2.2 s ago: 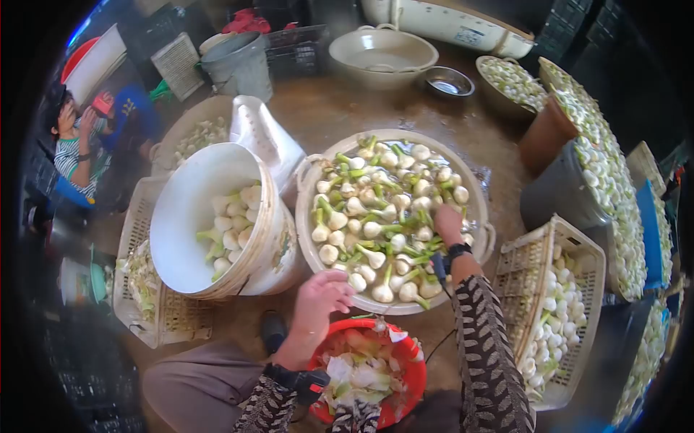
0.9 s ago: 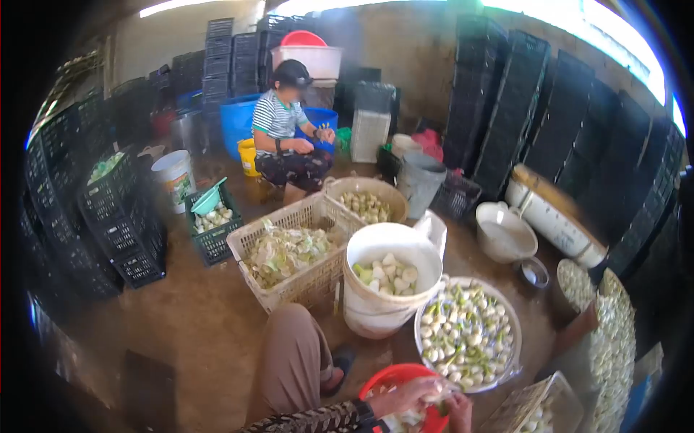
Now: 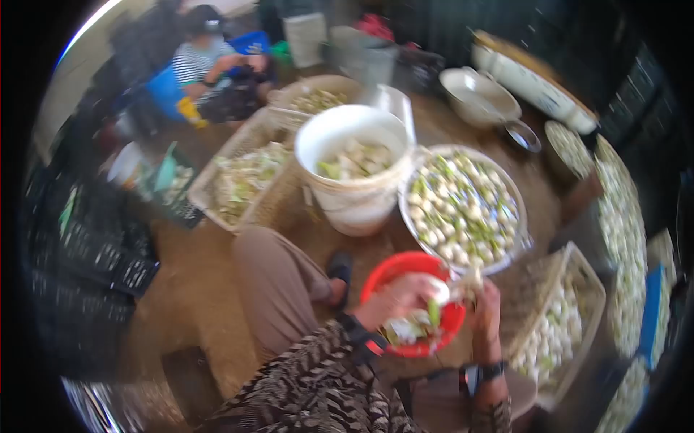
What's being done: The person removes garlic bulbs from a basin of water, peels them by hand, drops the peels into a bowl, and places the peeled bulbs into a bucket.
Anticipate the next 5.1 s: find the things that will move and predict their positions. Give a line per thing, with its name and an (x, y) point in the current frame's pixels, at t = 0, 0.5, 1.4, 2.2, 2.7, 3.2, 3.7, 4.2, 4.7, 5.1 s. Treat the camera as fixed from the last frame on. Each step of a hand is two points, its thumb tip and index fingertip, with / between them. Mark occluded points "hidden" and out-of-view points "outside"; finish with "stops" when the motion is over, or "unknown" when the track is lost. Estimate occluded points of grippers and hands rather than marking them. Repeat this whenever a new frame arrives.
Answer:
garlic bulb with green stem: (437, 293) (434, 283) (450, 287) hidden hidden hidden hidden hidden hidden hidden
garlic bulb with green stem: hidden hidden hidden hidden (474, 219) (449, 269) (441, 288) (441, 301) (423, 274) (438, 284)
left hand: (434, 290)/(445, 285) (431, 283)/(434, 272) (435, 283)/(441, 279) (435, 260)/(431, 259) (448, 244)/(446, 244) (445, 249)/(445, 255) (440, 277)/(446, 270) (442, 288)/(442, 285) (412, 265)/(423, 256) (435, 288)/(435, 262)
right hand: (472, 286)/(465, 280) (446, 288)/(448, 287) (471, 275)/(464, 278) (484, 200)/(486, 197) (475, 221)/(478, 222) (445, 273)/(453, 277) (456, 288)/(455, 296) (450, 293)/(439, 290) (441, 299)/(446, 292) (454, 290)/(454, 301)

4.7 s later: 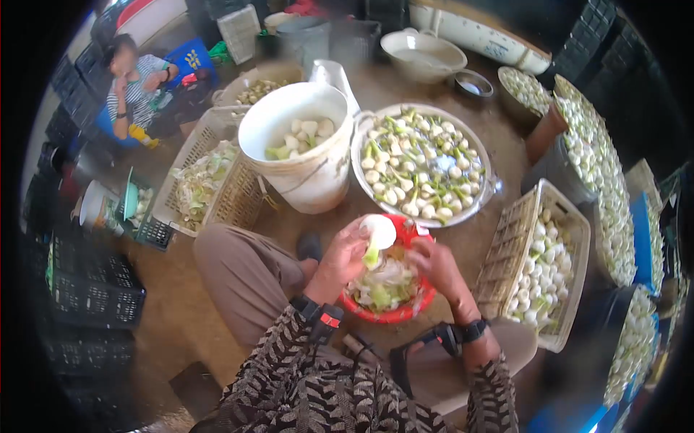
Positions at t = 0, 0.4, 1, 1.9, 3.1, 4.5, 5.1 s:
garlic bulb with green stem: (378, 233) (400, 241) (397, 242) (396, 230) (381, 229) (394, 233) (403, 243)
left hand: (364, 225)/(375, 214) (396, 245)/(390, 219) (396, 249)/(392, 226) (388, 231)/(388, 212) (371, 213)/(381, 206) (403, 233)/(387, 220) (404, 242)/(400, 221)
right hand: (406, 255)/(410, 248) (417, 244)/(421, 255) (411, 246)/(409, 260) (417, 242)/(402, 261) (410, 243)/(405, 245) (410, 238)/(410, 247) (424, 238)/(424, 241)

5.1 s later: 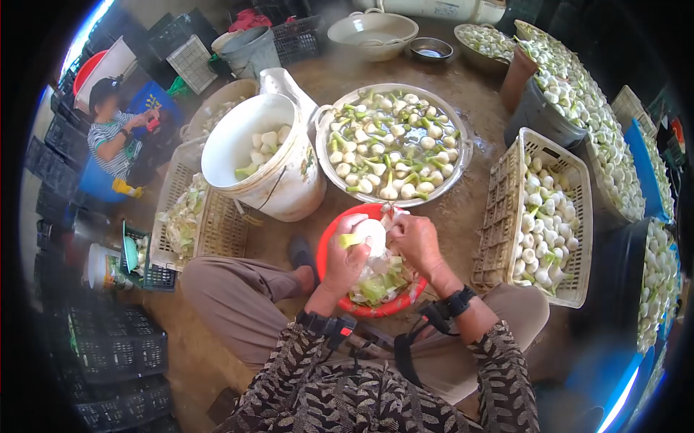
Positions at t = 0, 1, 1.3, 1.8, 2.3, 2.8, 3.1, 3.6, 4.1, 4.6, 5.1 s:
garlic bulb with green stem: (368, 235) (367, 233) (366, 237) (372, 246) (375, 255) (378, 258) (350, 237) (358, 227) (255, 137) hidden hidden
left hand: (369, 234)/(361, 213) (372, 236)/(366, 204) (371, 236)/(363, 205) (378, 248)/(366, 202) (384, 258)/(379, 202) (389, 263)/(390, 221) (345, 226)/(354, 205) (336, 206)/(355, 204) (250, 133)/(255, 131) (353, 174)/(354, 172) (366, 170)/(367, 169)
right hand: (396, 223)/(398, 226) (380, 237)/(380, 224) (380, 245)/(379, 228) (385, 244)/(384, 237) (387, 243)/(383, 239) (382, 252)/(379, 244) (393, 246)/(394, 241) (370, 243)/(370, 239) (376, 258)/(377, 248) (431, 139)/(434, 134) (408, 140)/(419, 135)

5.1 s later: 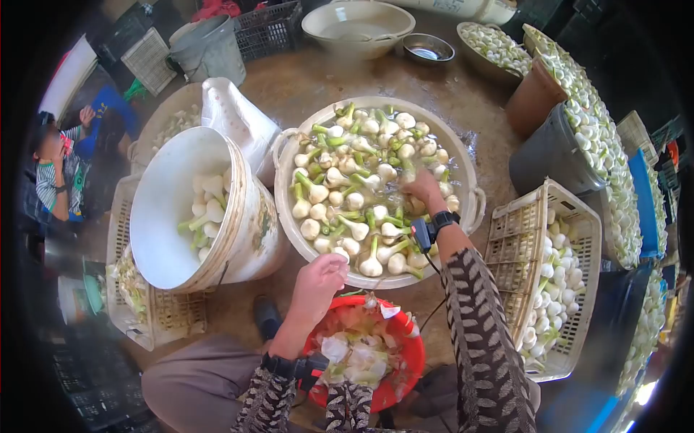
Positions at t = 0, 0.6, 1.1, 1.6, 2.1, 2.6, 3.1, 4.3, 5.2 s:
garlic bulb with green stem: (409, 176) (356, 322) (361, 375) (356, 369) (330, 385) (319, 394) (326, 396) (326, 352) (176, 224)
left hand: (344, 268)/(346, 259) (351, 347)/(347, 310) (361, 405)/(359, 376) (364, 396)/(355, 368) (332, 412)/(328, 382) outside/(320, 395) (329, 430)/(335, 380) (286, 358)/(314, 350) (335, 286)/(339, 272)
right hand: (400, 183)/(413, 175) (377, 334)/(377, 323) (390, 391)/(396, 388) (384, 393)/(390, 387) (365, 417)/(361, 410) (391, 367)/(392, 359) (351, 417)/(350, 413) (339, 393)/(341, 375) (409, 202)/(409, 194)

